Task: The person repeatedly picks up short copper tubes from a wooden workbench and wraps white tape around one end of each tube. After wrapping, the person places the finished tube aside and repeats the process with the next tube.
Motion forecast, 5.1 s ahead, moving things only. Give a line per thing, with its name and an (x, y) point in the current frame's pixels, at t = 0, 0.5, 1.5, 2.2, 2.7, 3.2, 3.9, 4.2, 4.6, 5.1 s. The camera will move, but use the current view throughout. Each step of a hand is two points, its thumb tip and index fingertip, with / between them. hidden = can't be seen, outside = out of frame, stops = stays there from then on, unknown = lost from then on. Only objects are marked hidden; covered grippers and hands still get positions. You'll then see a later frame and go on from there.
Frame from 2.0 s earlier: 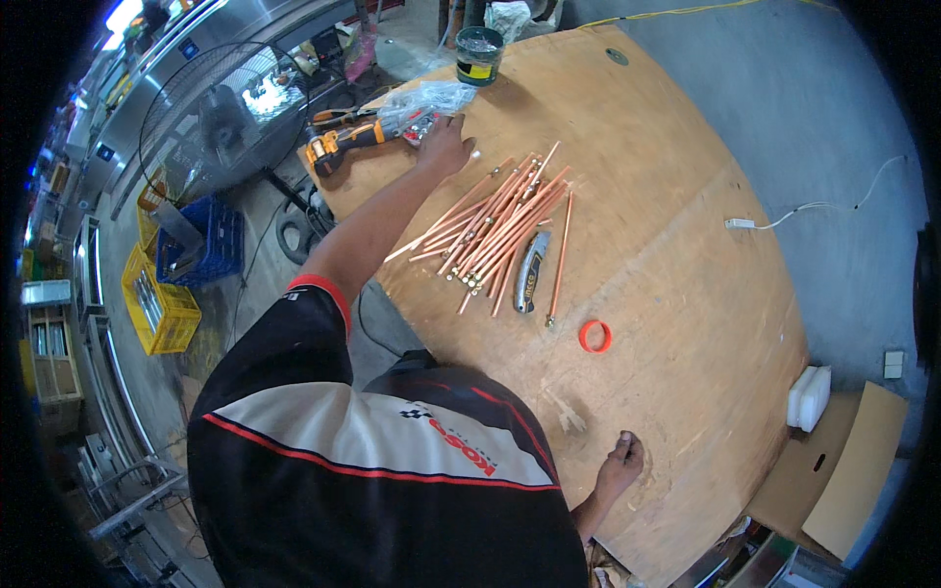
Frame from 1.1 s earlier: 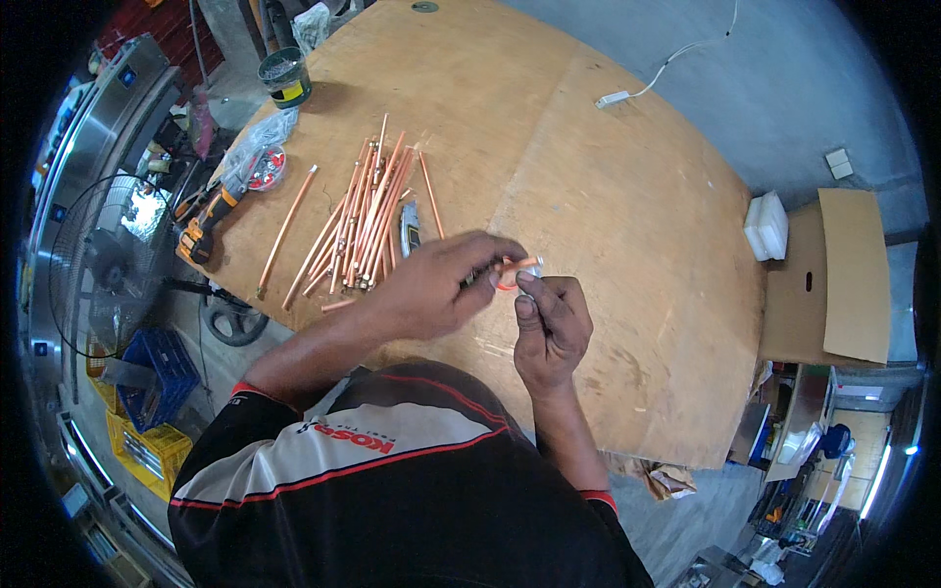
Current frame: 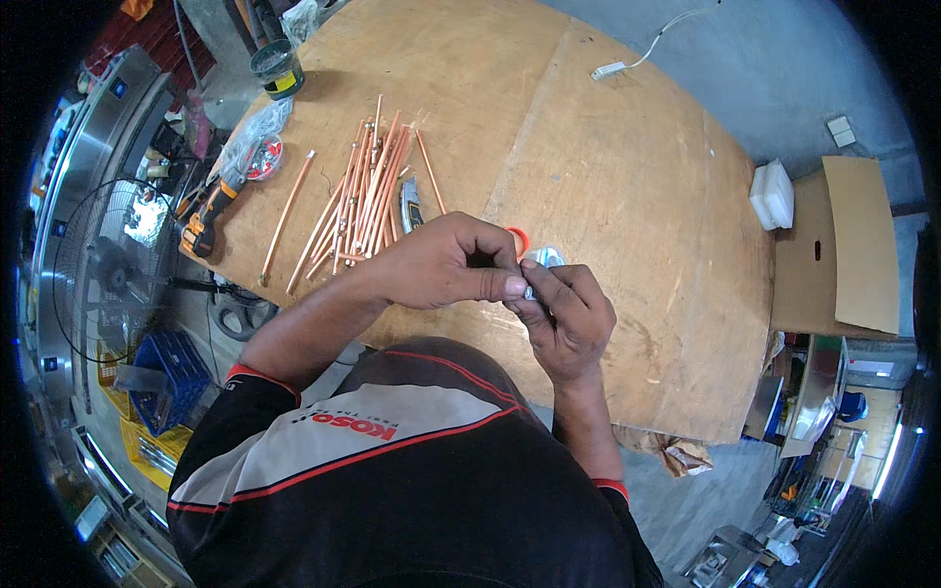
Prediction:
copper tube with brass nut: (479, 265) (517, 276) (507, 265) (505, 283) (589, 472) (565, 540) (608, 560) (613, 555) (607, 550) (600, 547)
roll of white tape: (545, 262) (537, 276) (533, 241) (540, 280) (609, 475) (614, 517) (618, 560) (624, 554) (617, 547) (613, 544)
left hand: (521, 292)/(504, 289) (524, 263)/(519, 246) (510, 275)/(525, 250) (498, 292)/(504, 266) (586, 473)/(591, 457) (605, 521)/(604, 516) (610, 559)/(610, 552) (616, 558)/(613, 548) (606, 559)/(602, 547) (601, 555)/(603, 538)
right hand: (506, 299)/(526, 263) (514, 285)/(523, 260) (525, 267)/(532, 257) (510, 303)/(515, 291) (591, 487)/(590, 475) (603, 537)/(601, 527) (610, 567)/(610, 558) (610, 562)/(613, 554) (608, 554)/(609, 545) (605, 550)/(607, 542)

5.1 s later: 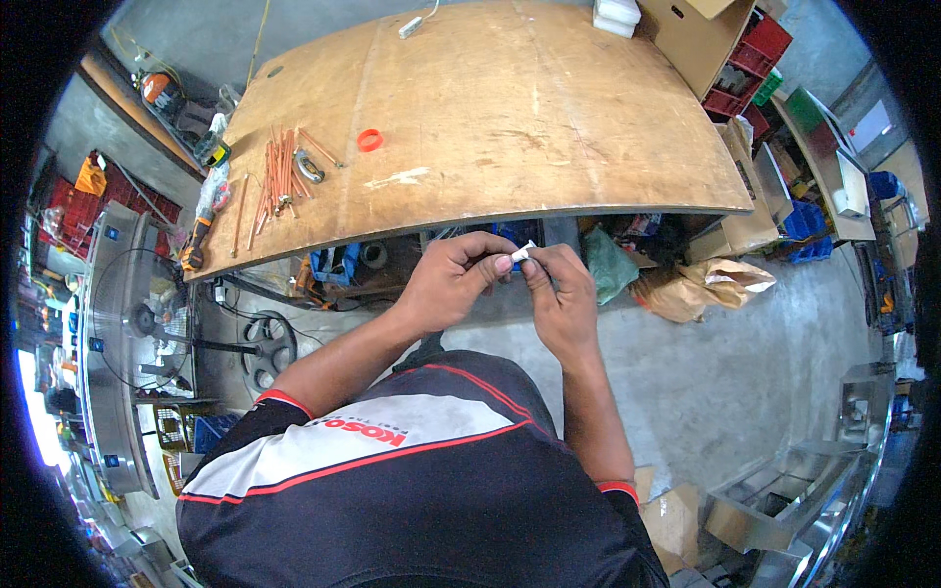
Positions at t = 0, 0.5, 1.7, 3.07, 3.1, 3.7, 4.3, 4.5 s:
copper tube with brass nut: (512, 260) (522, 269) (498, 258) (445, 208) (434, 206) (306, 145) (275, 133) (270, 131)
roll of white tape: (531, 251) hidden (533, 249) (466, 193) (457, 190) (320, 135) (281, 125) (293, 111)
left hand: (514, 264)/(512, 251) (518, 272)/(519, 266) (509, 271)/(497, 255) (442, 215)/(445, 216) (435, 211)/(438, 211) (293, 146)/(304, 151) (269, 134)/(277, 141) (271, 116)/(281, 128)
right hand: (523, 263)/(525, 256) (534, 273)/(535, 269) (517, 266)/(522, 254) (457, 208)/(465, 205) (450, 205)/(459, 202) (316, 143)/(315, 137) (280, 130)/(281, 128) (289, 117)/(288, 115)

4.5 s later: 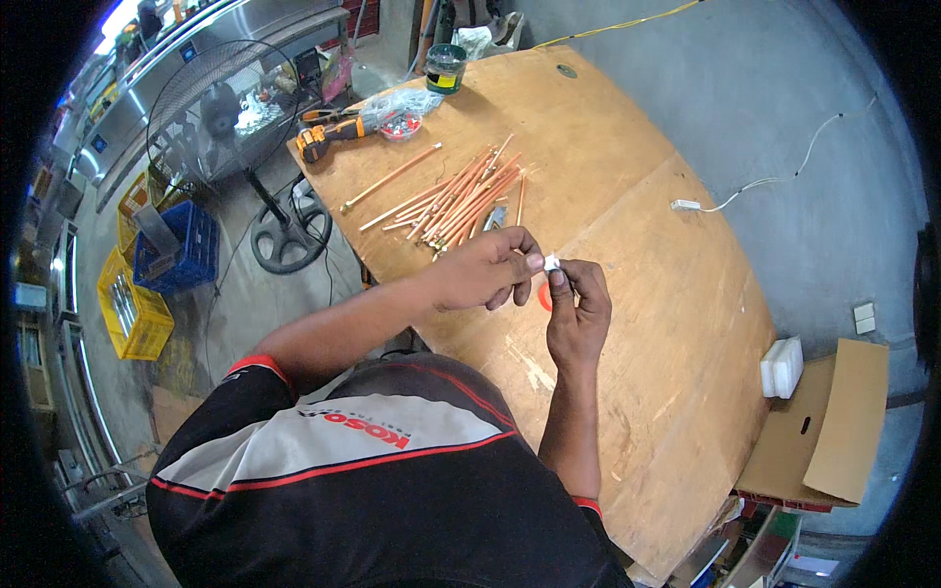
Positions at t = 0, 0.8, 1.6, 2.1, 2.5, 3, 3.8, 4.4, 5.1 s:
copper tube with brass nut: (519, 257) (485, 310) (552, 328) (456, 283) (493, 208) (514, 265) (455, 277) (377, 189) (399, 191)
roll of white tape: (560, 275) (589, 273) (564, 313) (599, 307) (524, 364) (572, 331) (478, 321) (402, 191) (416, 199)
left hand: (542, 263)/(530, 277) (584, 264)/(568, 284) (557, 333)/(538, 348) (533, 199)/(529, 228) (432, 103)/(453, 114) (447, 218)/(469, 226) (464, 282)/(479, 287) (372, 199)/(379, 185) (401, 196)/(409, 178)
right hand: (550, 274)/(552, 268) (584, 275)/(586, 270) (553, 330)/(556, 326) (599, 290)/(595, 290) (527, 340)/(521, 337) (598, 312)/(592, 310) (474, 295)/(473, 297) (404, 184)/(402, 173) (415, 182)/(423, 171)

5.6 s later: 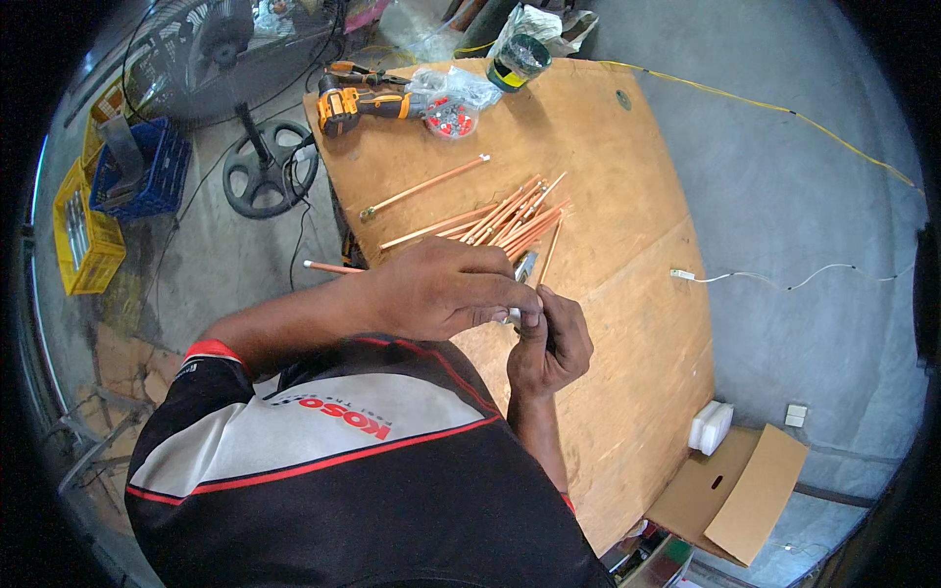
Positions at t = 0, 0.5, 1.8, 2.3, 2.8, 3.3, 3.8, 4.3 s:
copper tube with brass nut: (357, 272) (503, 310) (594, 486) (602, 511) (610, 497) (600, 511) (604, 504) (611, 501)
roll of white tape: (513, 316) (521, 321) (564, 506) (582, 535) (589, 516) (592, 533) (592, 529) (592, 525)
left hand: (501, 318)/(528, 304) (496, 324)/(522, 309) (589, 474)/(603, 481) (603, 501)/(609, 503) (610, 499)/(613, 494) (606, 511)/(607, 511) (609, 506)/(609, 506) (608, 499)/(613, 498)
right hand: (524, 304)/(536, 287) (513, 313)/(532, 296) (585, 506)/(583, 492) (594, 530)/(593, 526) (601, 511)/(596, 507) (604, 521)/(601, 520) (597, 521)/(594, 523) (595, 520)/(593, 522)

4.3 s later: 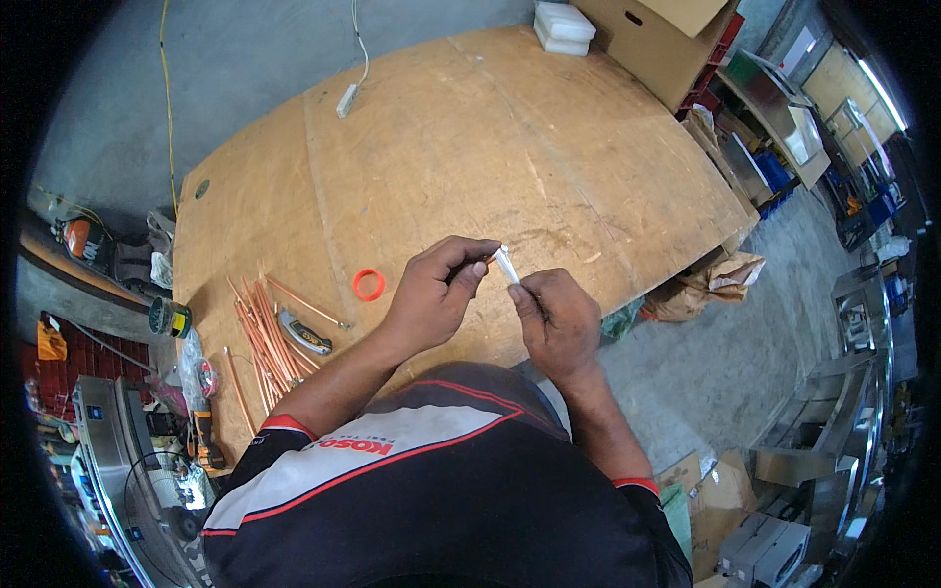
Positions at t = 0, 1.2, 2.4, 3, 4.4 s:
copper tube with brass nut: (487, 262) (487, 277) (487, 286) (485, 288) (418, 299)
roll of white tape: (526, 294) (533, 295) (520, 289) (537, 274) (450, 296)
left hand: (483, 267)/(493, 249) (485, 271)/(497, 271) (489, 288)/(490, 272) (490, 295)/(500, 271) (417, 299)/(423, 287)
right hand: (513, 292)/(523, 291) (507, 282)/(517, 282) (498, 285)/(507, 277) (501, 295)/(509, 283) (434, 293)/(434, 286)

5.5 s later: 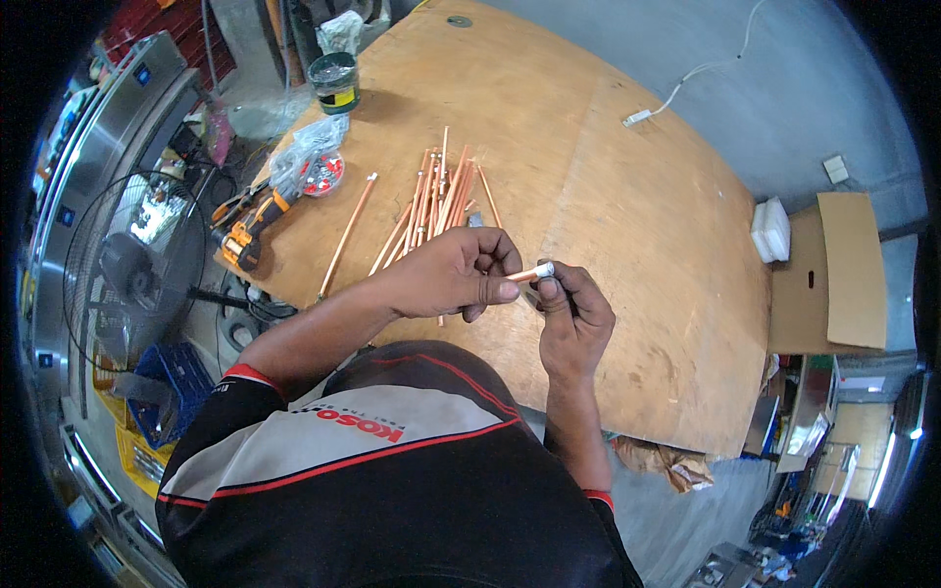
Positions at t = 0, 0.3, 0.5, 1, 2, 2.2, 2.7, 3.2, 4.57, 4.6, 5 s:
copper tube with brass nut: (518, 276) (535, 271) (536, 273) (534, 268) (520, 283) (523, 277) (527, 280) (519, 283) (510, 291) (513, 288) (523, 279)
roll of white tape: (537, 294) (543, 291) (549, 287) (560, 279) (547, 294) (547, 293) (542, 297) (542, 293) (547, 299) (547, 299) (542, 290)
left hand: (521, 279)/(516, 283) (531, 271)/(530, 277) (529, 272)/(528, 281) (528, 273)/(529, 265) (524, 292)/(524, 285) (524, 288)/(523, 281) (525, 274)/(524, 275) (523, 296)/(517, 289) (521, 304)/(520, 288) (521, 302)/(521, 286) (521, 276)/(526, 275)
right hand: (539, 279)/(541, 264) (547, 278)/(551, 266) (546, 279)/(550, 270) (549, 275)/(553, 270) (536, 288)/(546, 282) (538, 287)/(548, 284) (536, 290)/(547, 288) (532, 292)/(539, 286) stops

